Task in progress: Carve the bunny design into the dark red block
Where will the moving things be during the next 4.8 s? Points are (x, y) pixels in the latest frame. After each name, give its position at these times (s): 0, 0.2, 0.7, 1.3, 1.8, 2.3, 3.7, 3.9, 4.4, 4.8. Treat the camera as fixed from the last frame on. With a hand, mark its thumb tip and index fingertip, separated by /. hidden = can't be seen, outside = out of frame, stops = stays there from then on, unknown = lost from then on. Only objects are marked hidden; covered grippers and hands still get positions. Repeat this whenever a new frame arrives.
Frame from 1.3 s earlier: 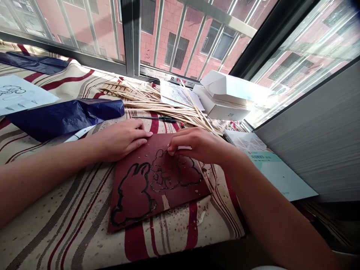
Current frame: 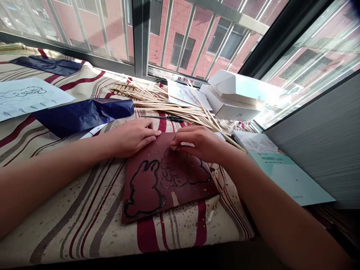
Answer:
small white eraser: (183, 145) (179, 141) (166, 161) (170, 150) (160, 154) (170, 144) (150, 149) (154, 146) (162, 140) (157, 139)
left hand: (156, 138)/(159, 138) (156, 137)/(158, 140) (156, 137)/(156, 142) (156, 137)/(155, 143) (152, 135)/(156, 142) (151, 135)/(160, 140) (152, 140)/(157, 142) (150, 140)/(158, 142) (142, 131)/(159, 127) (138, 137)/(159, 128)
right hand: (168, 153)/(169, 159) (166, 149)/(166, 155) (158, 155)/(159, 161) (160, 150)/(159, 155) (149, 150)/(149, 155) (154, 150)/(154, 155) (137, 157)/(138, 164) (132, 161)/(132, 168) (154, 139)/(153, 142) (146, 144)/(144, 149)

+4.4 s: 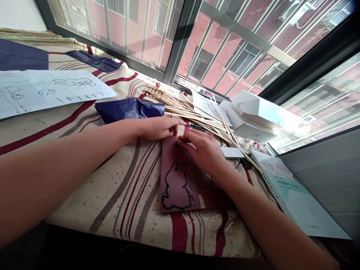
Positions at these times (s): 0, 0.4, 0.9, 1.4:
small white eraser: (189, 144) (187, 142) (204, 166) (209, 186)
left hand: (169, 133)/(184, 131) (166, 138)/(185, 133) (166, 136)/(179, 136) (175, 140)/(173, 143)
right hand: (181, 141)/(180, 145) (176, 145)/(173, 149) (191, 164)/(189, 168) (203, 182)/(201, 186)

